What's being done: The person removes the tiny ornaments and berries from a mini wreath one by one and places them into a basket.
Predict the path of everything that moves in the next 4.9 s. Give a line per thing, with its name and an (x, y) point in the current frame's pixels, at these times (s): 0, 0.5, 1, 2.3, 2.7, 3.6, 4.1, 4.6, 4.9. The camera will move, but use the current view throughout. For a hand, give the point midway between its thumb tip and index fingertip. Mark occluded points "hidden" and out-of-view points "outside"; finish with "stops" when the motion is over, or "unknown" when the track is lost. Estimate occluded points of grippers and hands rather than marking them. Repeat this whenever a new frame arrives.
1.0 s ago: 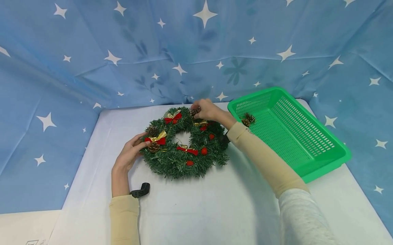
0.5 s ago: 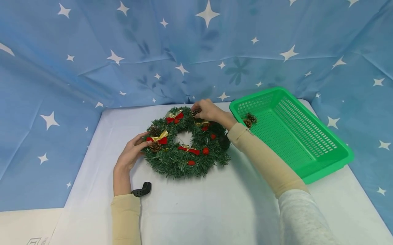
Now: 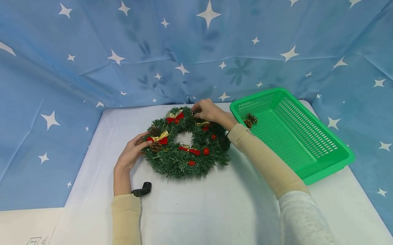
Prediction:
small brown pine cone: (196, 111) (198, 110) (200, 108) (216, 105) (221, 103) (231, 101) (238, 101) (243, 103) (244, 105)
right hand: (195, 113) (196, 112) (199, 110) (215, 104) (220, 103) (231, 98) (238, 99) (245, 102) (246, 103)

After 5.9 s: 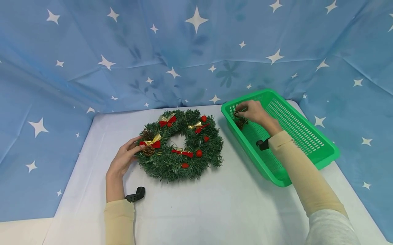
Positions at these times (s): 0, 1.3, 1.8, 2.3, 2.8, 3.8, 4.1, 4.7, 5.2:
right hand: (240, 111) (240, 113) (241, 111) (239, 109) (236, 108) (225, 107) (222, 106) (215, 108) (207, 110)

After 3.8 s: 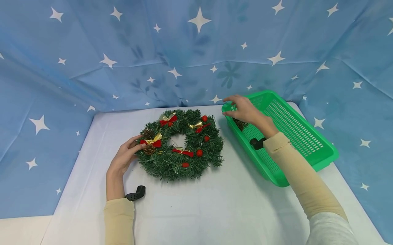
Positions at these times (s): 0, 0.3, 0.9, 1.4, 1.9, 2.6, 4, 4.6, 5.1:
right hand: (226, 107) (223, 107) (216, 108) (208, 110) (198, 114) (186, 120) (160, 137) (150, 145) (148, 151)

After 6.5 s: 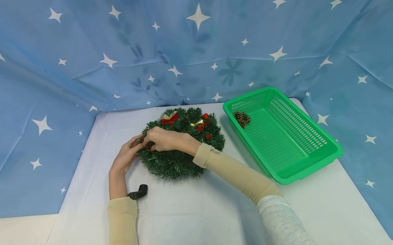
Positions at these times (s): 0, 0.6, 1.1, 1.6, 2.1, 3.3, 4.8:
small brown pine cone: (150, 144) (159, 136) (169, 130) (183, 124) (193, 120) (221, 111) (246, 116)
right hand: (150, 149) (158, 139) (169, 133) (183, 127) (192, 122) (222, 112) (247, 115)

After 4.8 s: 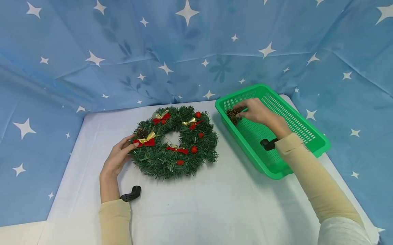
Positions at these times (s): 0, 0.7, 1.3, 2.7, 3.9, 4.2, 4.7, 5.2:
small brown pine cone: (238, 113) (245, 117) (244, 118) (243, 122) stops
right hand: (239, 112) (246, 117) (244, 120) (247, 118) (237, 114) (232, 112) (223, 109) (215, 110)

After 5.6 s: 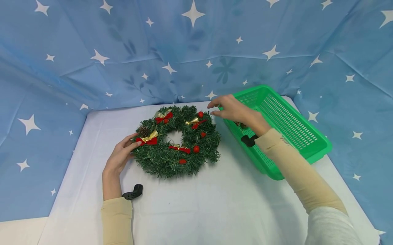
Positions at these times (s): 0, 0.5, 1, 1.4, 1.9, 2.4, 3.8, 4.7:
right hand: (212, 112) (202, 114) (190, 117) (182, 120) (170, 123) (159, 126) (145, 131) (143, 132)

